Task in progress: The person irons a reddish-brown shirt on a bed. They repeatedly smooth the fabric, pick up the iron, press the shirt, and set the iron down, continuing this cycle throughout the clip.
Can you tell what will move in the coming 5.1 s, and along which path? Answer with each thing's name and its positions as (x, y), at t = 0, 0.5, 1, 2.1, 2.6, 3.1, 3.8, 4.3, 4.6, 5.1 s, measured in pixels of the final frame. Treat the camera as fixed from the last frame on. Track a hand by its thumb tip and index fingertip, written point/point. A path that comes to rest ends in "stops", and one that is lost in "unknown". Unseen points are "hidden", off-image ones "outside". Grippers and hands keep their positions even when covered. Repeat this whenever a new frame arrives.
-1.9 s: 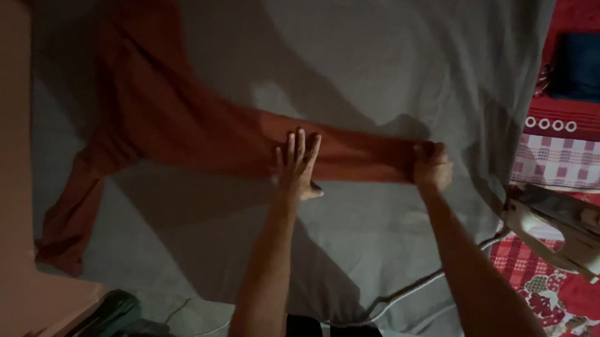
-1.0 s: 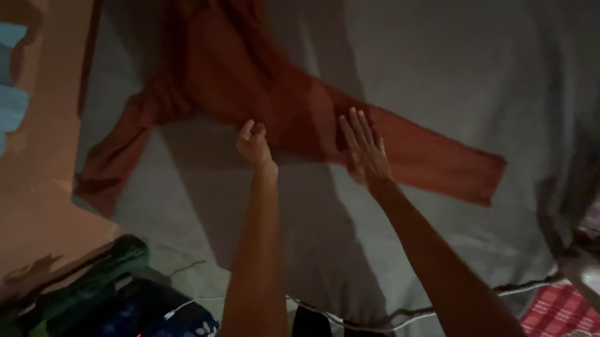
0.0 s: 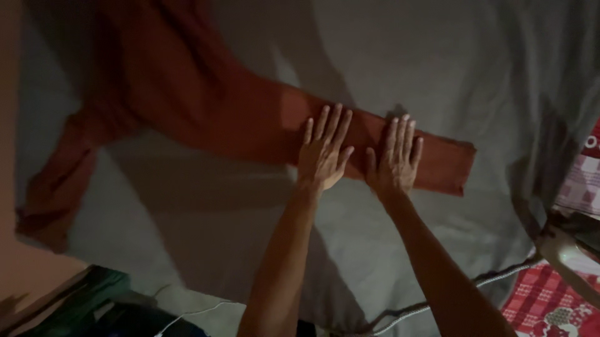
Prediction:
reddish-brown shirt: (206, 108) (196, 104) (222, 89) (248, 46) stops
white and chrome corded iron: (574, 255) (574, 255) (574, 255) (574, 255) (574, 255) (574, 255) outside outside outside (586, 197)
left hand: (352, 146)/(347, 111) (307, 132)/(279, 109) (324, 152)/(271, 122) (486, 225)/(459, 194) outside outside outside/(597, 152) outside (585, 170)/(583, 158) (553, 159)/(543, 152)
right hand: (369, 148)/(397, 120) (406, 140)/(441, 126) (355, 158)/(420, 134) (565, 257)/(560, 242) outside outside outside outside outside/(588, 172) (593, 172)/(564, 190)

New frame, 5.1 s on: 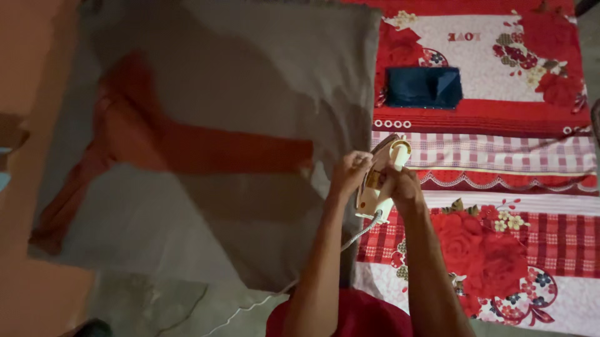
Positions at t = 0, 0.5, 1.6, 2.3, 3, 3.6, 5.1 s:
reddish-brown shirt: (150, 140) (150, 140) (150, 140) (150, 140) (128, 128) (81, 103) outside
white and chrome corded iron: (382, 178) (282, 187) (156, 166) (117, 132) (139, 125) (129, 122) (137, 118)
left hand: (370, 159)/(369, 157) (247, 158)/(253, 156) (166, 167)/(171, 166) (150, 161)/(157, 160) (149, 157)/(148, 165) (151, 143)/(135, 115) (152, 129)/(144, 108)
right hand: (393, 163)/(384, 179) (305, 158)/(304, 170) (181, 147)/(182, 152) (145, 126)/(144, 131) (157, 115)/(171, 128) (148, 109)/(161, 130) (150, 121)/(160, 123)

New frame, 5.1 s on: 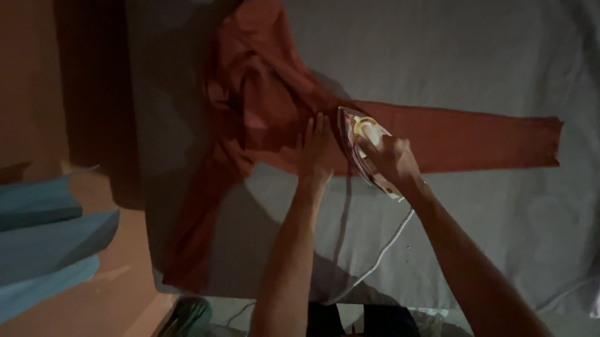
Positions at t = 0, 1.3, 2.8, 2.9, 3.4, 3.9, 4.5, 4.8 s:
white and chrome corded iron: (370, 152) (386, 148) (409, 151) (413, 155) (429, 162) (437, 161) (459, 167) (461, 170)
left hand: (334, 143)/(325, 115) (339, 148)/(318, 115) (367, 163)/(362, 123) (368, 166)/(358, 122) (375, 178)/(354, 121) (381, 174)/(374, 130) (391, 182)/(376, 134) (388, 181)/(373, 133)
right hand: (359, 144)/(359, 141) (385, 128)/(387, 145) (403, 130)/(410, 144) (408, 135)/(416, 150) (426, 165)/(427, 142) (443, 150)/(437, 134) (460, 145)/(479, 147) (471, 143)/(466, 168)

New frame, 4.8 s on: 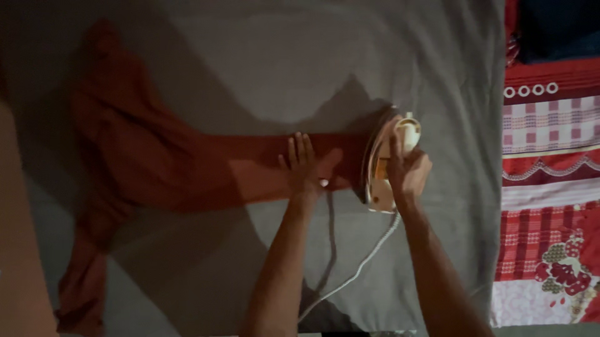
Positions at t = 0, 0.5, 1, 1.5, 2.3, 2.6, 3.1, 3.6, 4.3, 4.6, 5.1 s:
white and chrome corded iron: (390, 161) (392, 167) (389, 181) (260, 214) outside outside outside hidden outside outside outside
left hand: (328, 180)/(304, 135) (319, 177)/(303, 139) (295, 194)/(296, 181) (174, 233)/(191, 219) outside unknown
right hand: (393, 134)/(395, 158) (401, 138)/(403, 165) (400, 148)/(396, 159) (244, 211)/(238, 213) outside outside unknown

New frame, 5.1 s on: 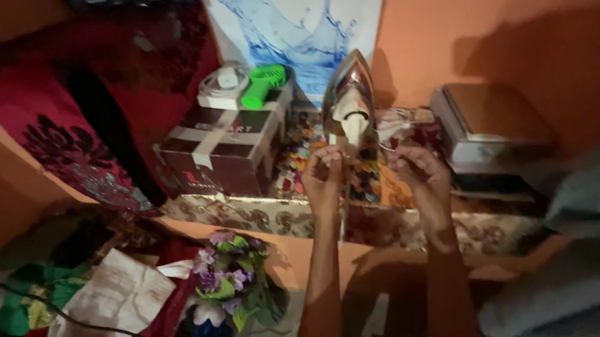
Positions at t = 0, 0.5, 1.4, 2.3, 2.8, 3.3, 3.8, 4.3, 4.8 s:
left hand: (339, 155)/(337, 150) (439, 248)/(439, 243) outside outside outside outside outside outside outside
right hand: (400, 160)/(398, 153) (542, 276)/(536, 265) outside unknown

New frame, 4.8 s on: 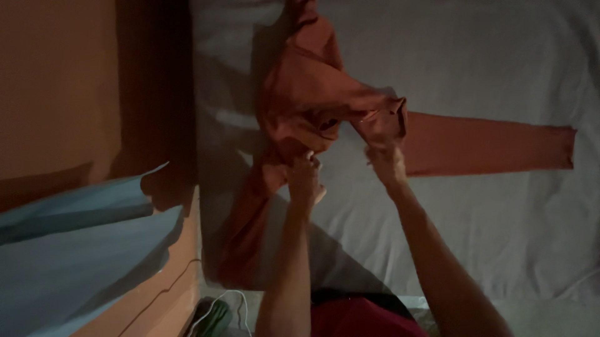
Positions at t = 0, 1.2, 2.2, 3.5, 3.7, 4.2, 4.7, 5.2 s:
reddish-brown shirt: (333, 108) (351, 122) (547, 274) outside outside hidden hidden hidden
left hand: (315, 184)/(315, 159) (339, 132)/(344, 129) (424, 72)/(419, 70) outside outside unknown
right hand: (366, 146)/(369, 138) (363, 138)/(365, 137) (447, 128)/(432, 130) outside outside outside outside unknown

